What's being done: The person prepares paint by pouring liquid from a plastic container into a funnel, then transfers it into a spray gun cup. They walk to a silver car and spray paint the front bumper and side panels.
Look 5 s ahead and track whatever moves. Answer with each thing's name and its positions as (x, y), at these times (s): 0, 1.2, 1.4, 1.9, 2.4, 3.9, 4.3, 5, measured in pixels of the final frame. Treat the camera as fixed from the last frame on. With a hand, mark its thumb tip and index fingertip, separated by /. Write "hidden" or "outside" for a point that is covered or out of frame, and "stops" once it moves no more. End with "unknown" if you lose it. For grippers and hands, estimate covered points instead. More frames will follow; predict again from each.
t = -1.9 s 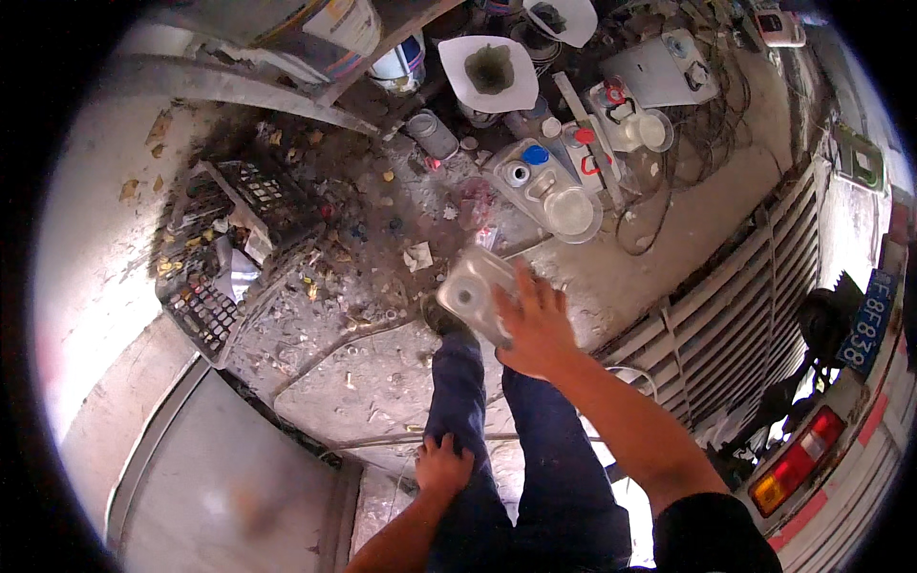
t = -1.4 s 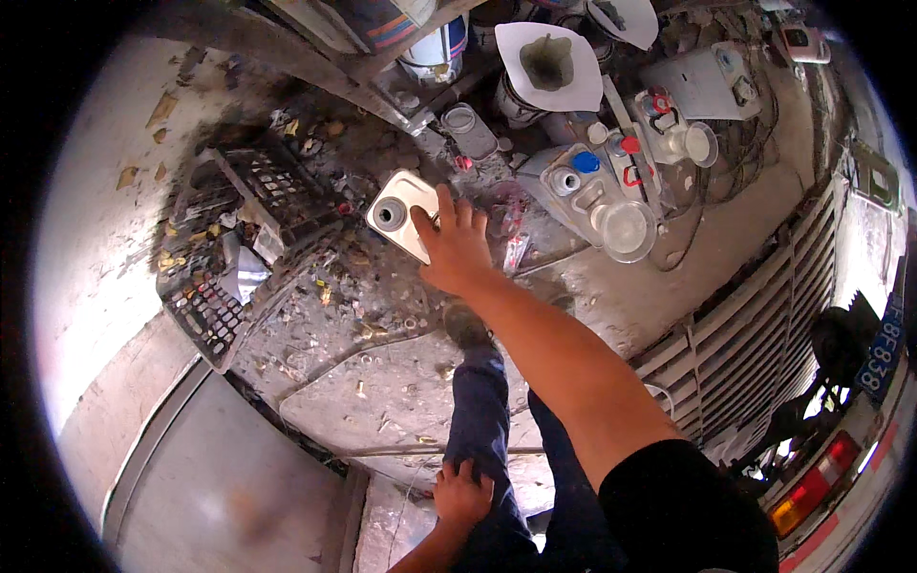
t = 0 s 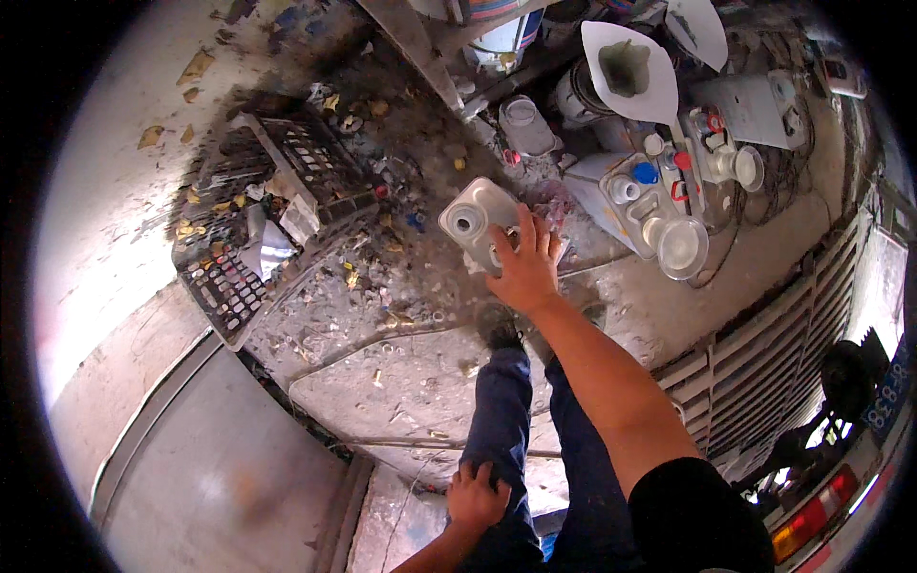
long flat paint stirring stick: (688, 166) (687, 171) (687, 169) (782, 193) (830, 279) (771, 301) (785, 312) (781, 305)
left hand: (501, 482)/(488, 463) (483, 392)/(464, 375) (505, 374)/(483, 352) (546, 357)/(519, 333) (621, 296)/(603, 280) (637, 239)/(632, 218) stops
right hand: (495, 275)/(496, 225) (690, 234)/(680, 231) (691, 228)/(683, 224) (795, 259)/(793, 253) (866, 336)/(866, 324) (784, 314)/(787, 302) (800, 344)/(801, 330) (799, 343)/(805, 320)

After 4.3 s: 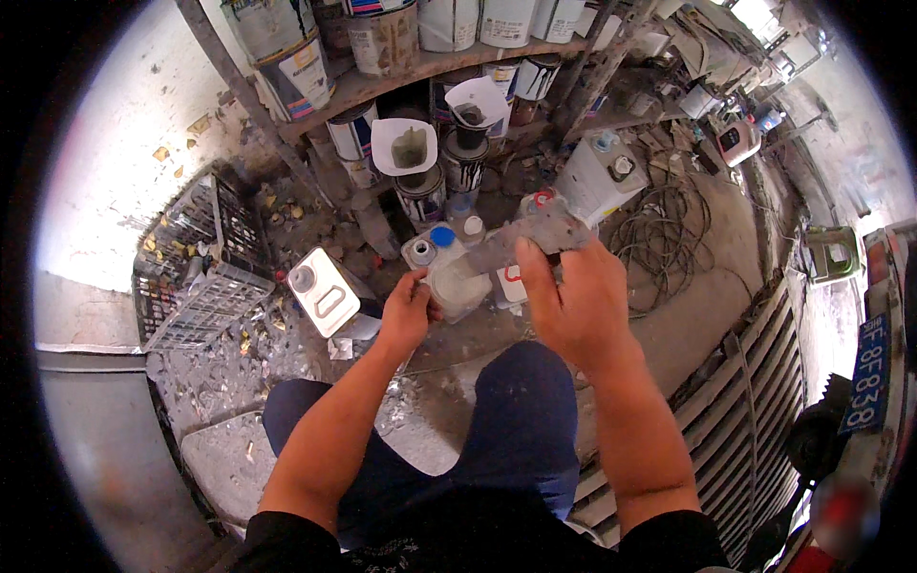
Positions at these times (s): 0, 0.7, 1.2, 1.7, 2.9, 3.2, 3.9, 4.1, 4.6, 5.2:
right hand: (521, 251)/(535, 249) (521, 252)/(528, 233) (515, 265)/(529, 247) (514, 262)/(527, 251) (510, 261)/(524, 244) (511, 262)/(525, 256) (508, 265)/(524, 242) (509, 264)/(522, 239) (522, 256)/(534, 248) (530, 254)/(542, 246)

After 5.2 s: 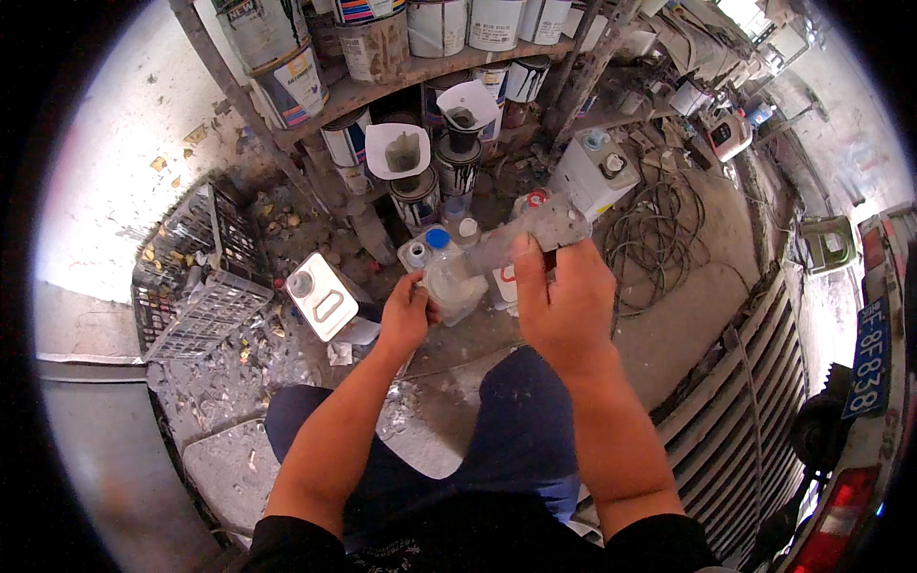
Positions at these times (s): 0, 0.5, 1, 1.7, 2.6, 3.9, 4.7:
long flat paint stirring stick: (512, 241) (493, 252) (500, 254) (502, 258) (495, 250) stops
right hand: (520, 246)/(532, 238) (496, 257)/(507, 237) (500, 259)/(511, 243) (502, 265)/(516, 256) (498, 254)/(512, 227) (505, 255)/(515, 230) (504, 254)/(517, 233)

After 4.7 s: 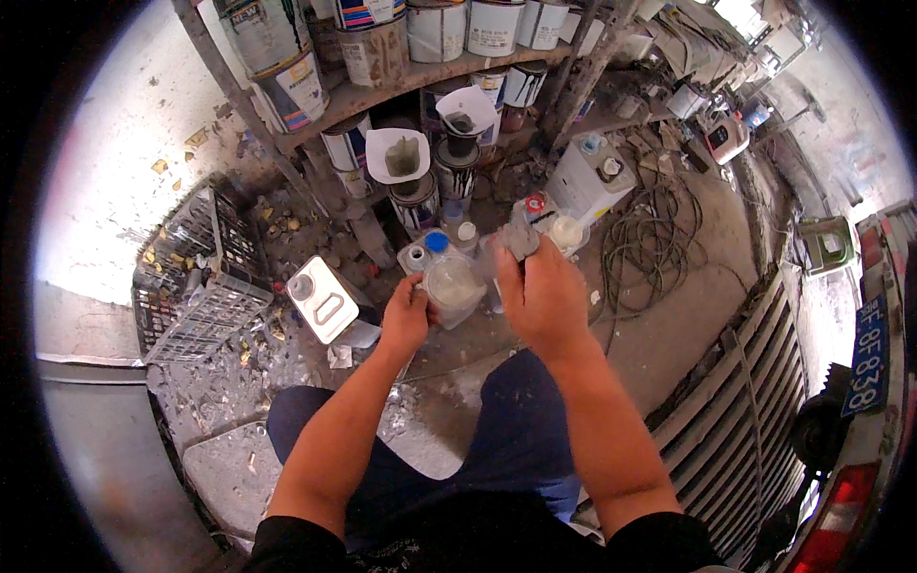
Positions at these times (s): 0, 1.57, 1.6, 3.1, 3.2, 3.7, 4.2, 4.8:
long flat paint stirring stick: (497, 251) (574, 245) (574, 245) (574, 252) (572, 253) (560, 269) (669, 228) (614, 204)
left hand: (424, 292)/(425, 277) (417, 292)/(418, 278) (416, 292)/(418, 278) (439, 298)/(432, 288) (524, 348)/(529, 330) (575, 414)/(592, 405) (572, 414)/(587, 406) (566, 412)/(577, 391)
right hand: (503, 256)/(515, 236) (621, 244)/(629, 219) (622, 244)/(630, 219) (653, 245)/(646, 242) (652, 247)/(646, 245) (642, 275)/(639, 275) (721, 233)/(716, 239) (636, 198)/(643, 200)

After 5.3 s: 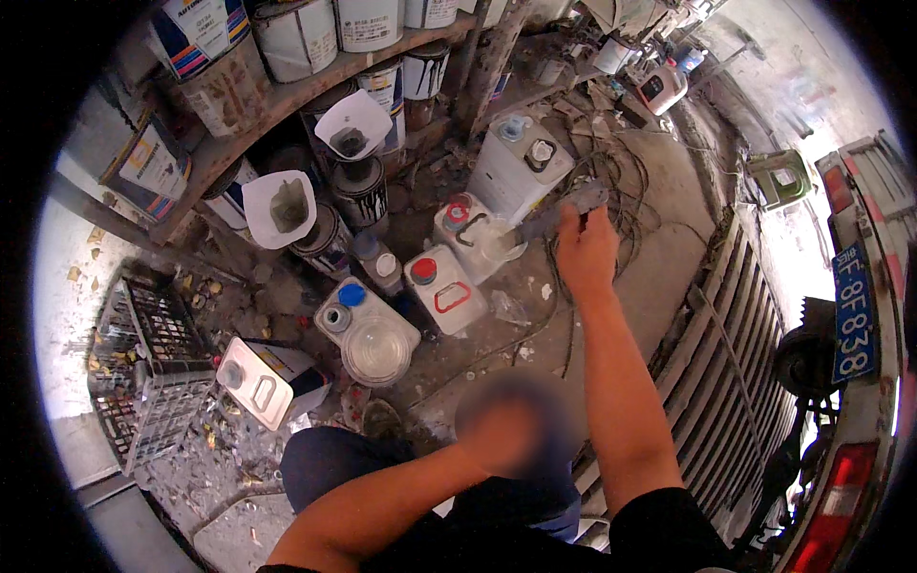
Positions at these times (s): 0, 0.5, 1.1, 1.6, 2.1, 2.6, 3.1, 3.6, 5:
long flat paint stirring stick: (547, 221) (551, 216) (557, 210) (557, 205) (550, 213) (546, 219) (553, 208) stops
right hand: (567, 208)/(580, 215) (571, 207)/(580, 207) (574, 203)/(586, 206) (586, 195)/(596, 198) (575, 201)/(584, 199) (565, 211)/(574, 210) (565, 204)/(578, 205) (575, 195)/(588, 194) (582, 201)/(591, 201)

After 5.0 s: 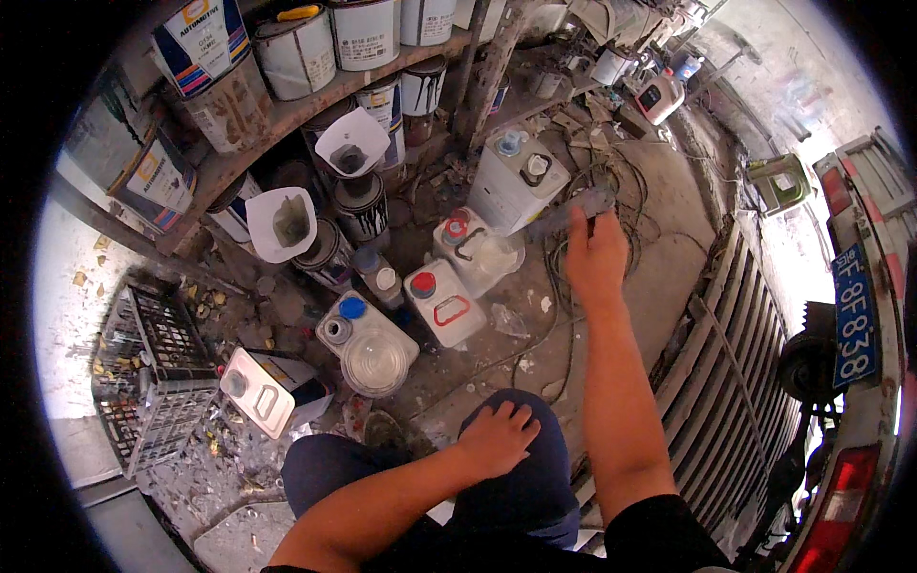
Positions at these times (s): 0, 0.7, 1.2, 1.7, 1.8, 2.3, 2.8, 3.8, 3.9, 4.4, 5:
long flat paint stirring stick: (553, 221) (552, 226) (551, 222) (554, 229) (560, 228) (593, 231) (599, 238) (583, 262) (581, 259) (530, 189) (523, 175)
right hand: (575, 215)/(585, 215) (569, 223)/(581, 228) (569, 216)/(584, 225) (579, 220)/(588, 221) (591, 219)/(597, 221) (639, 223)/(638, 227) (649, 234)/(646, 237) (649, 285)/(647, 284) (643, 290)/(639, 287) (587, 226)/(578, 222) (570, 208)/(558, 207)

